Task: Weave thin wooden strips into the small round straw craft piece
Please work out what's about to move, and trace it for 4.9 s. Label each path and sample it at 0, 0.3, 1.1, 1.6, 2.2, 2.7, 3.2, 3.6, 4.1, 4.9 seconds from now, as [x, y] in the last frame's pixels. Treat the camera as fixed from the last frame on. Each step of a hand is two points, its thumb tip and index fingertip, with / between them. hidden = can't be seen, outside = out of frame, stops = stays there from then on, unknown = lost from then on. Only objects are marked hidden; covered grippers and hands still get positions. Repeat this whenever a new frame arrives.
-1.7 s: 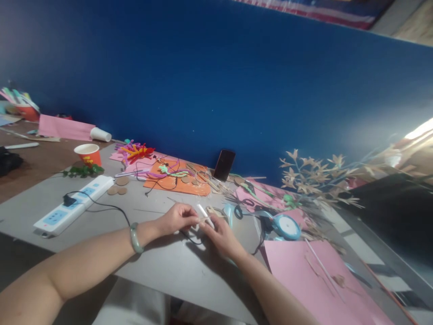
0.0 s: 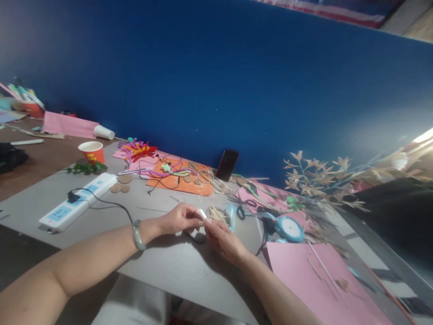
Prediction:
white pen-shaped craft tool: [204, 216] [212, 210] [253, 197] [247, 198] [240, 200] [237, 202] [232, 205] [229, 206] [230, 209] [230, 210]
left hand: [205, 224]/[203, 225] [203, 220]/[198, 221] [208, 220]/[209, 221] [217, 213]/[218, 213] [217, 209]/[220, 205] [220, 211]/[221, 213] [224, 220]/[219, 222] [224, 218]/[220, 220] [215, 193]/[216, 194] [213, 192]/[208, 196]
right hand: [208, 217]/[212, 235] [214, 213]/[218, 232] [246, 198]/[244, 206] [243, 200]/[244, 208] [237, 203]/[239, 208] [235, 205]/[236, 210] [233, 210]/[234, 210] [234, 212]/[235, 212] [236, 214]/[236, 215] [237, 216]/[235, 215]

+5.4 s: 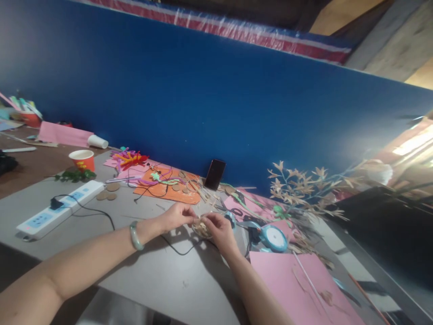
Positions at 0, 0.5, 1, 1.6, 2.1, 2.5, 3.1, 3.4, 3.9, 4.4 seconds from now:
thin wooden strip: [200, 218] [196, 222] [195, 223] [194, 216] [181, 194] [176, 189] [180, 198] [183, 205] [187, 210] [188, 213]
left hand: [200, 221]/[195, 220] [197, 230]/[197, 220] [195, 223]/[192, 223] [193, 216]/[190, 218] [183, 194]/[181, 197] [178, 188]/[176, 189] [183, 194]/[182, 197] [187, 202]/[185, 204] [187, 212]/[188, 209] [190, 213]/[188, 213]
right hand: [203, 218]/[202, 218] [197, 224]/[198, 214] [196, 224]/[203, 213] [195, 225]/[201, 217] [234, 209]/[232, 208] [239, 212]/[234, 219] [233, 219]/[233, 220] [232, 213]/[232, 217] [213, 221]/[212, 221] [210, 226]/[209, 230]

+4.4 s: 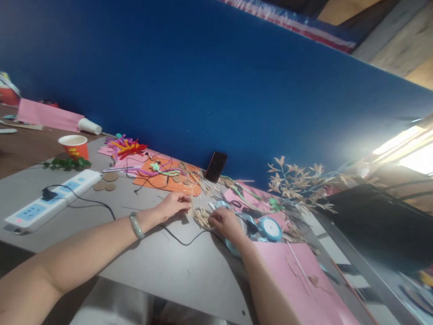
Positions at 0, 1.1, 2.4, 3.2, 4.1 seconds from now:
thin wooden strip: [191, 205] [195, 218] [195, 220] [191, 218] [191, 218]
left hand: [193, 205]/[191, 205] [194, 215]/[195, 212] [200, 210]/[197, 216] [197, 210]/[192, 216] [196, 211]/[192, 216]
right hand: [212, 218]/[211, 221] [201, 220]/[201, 224] [200, 222]/[201, 227] [237, 206]/[235, 204] [235, 205]/[233, 205]

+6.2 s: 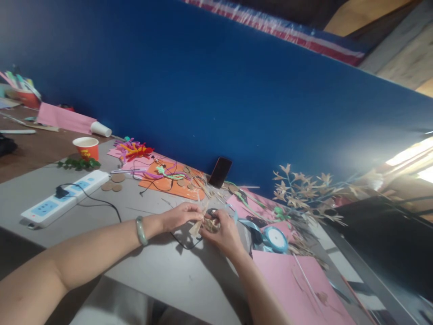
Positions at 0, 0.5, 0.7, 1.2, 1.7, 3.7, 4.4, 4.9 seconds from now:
black-handled scissors: [211, 215] [223, 214] [217, 218] [212, 219] [211, 219] [227, 186] [226, 188] [230, 181]
right hand: [203, 228]/[211, 218] [218, 220]/[228, 224] [214, 227]/[224, 232] [210, 225]/[220, 232] [211, 224]/[219, 232] [231, 192]/[230, 193] [231, 196]/[229, 196] [233, 191]/[231, 191]

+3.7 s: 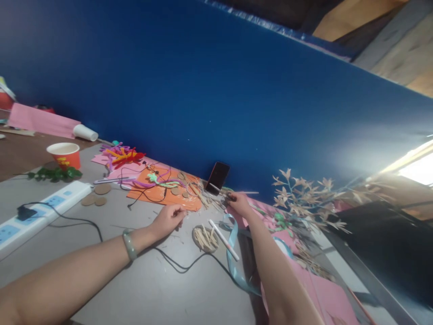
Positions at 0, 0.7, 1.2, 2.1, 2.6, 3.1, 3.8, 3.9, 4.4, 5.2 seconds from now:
black-handled scissors: [225, 194] [224, 196] [229, 189] [213, 220] [200, 228] [195, 219] [195, 226] [195, 225] [195, 225] [191, 225]
left hand: [187, 212]/[185, 218] [188, 213]/[185, 218] [188, 213]/[186, 218] [189, 213]/[187, 219] [195, 217]/[198, 222] [188, 207]/[189, 210] [189, 211]/[190, 215] [189, 211]/[190, 215] [189, 210]/[189, 215] [185, 210]/[186, 215]
right hand: [229, 200]/[228, 201] [230, 203]/[227, 204] [231, 198]/[229, 199] [216, 228]/[219, 232] [205, 240]/[203, 241] [209, 208]/[209, 202] [212, 196]/[212, 197] [213, 197]/[212, 197] [210, 205]/[209, 208] [211, 219]/[211, 224]

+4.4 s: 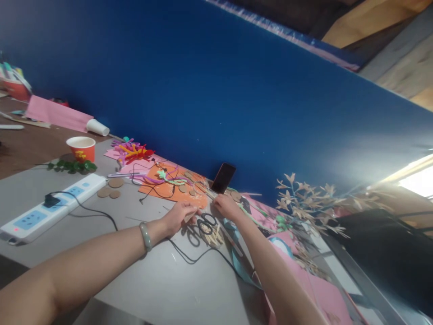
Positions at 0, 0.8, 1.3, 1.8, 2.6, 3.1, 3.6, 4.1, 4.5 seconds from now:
black-handled scissors: [204, 222] [200, 222] [199, 223] [199, 222] [198, 212] [196, 207] stops
round woven straw piece: [213, 236] [213, 236] [213, 236] [213, 236] [213, 236] [213, 236] [205, 234] [204, 240] [205, 242]
left hand: [199, 208]/[199, 212] [195, 207]/[196, 212] [195, 207]/[197, 213] [195, 207]/[196, 212] [191, 201]/[192, 204] [187, 198]/[187, 199] stops
right hand: [216, 204]/[214, 207] [218, 217]/[218, 222] [214, 205]/[213, 208] [217, 202]/[218, 205] [283, 256]/[281, 251] [218, 234]/[220, 237] [211, 230]/[211, 226] [200, 245]/[203, 228] [203, 250]/[204, 234]

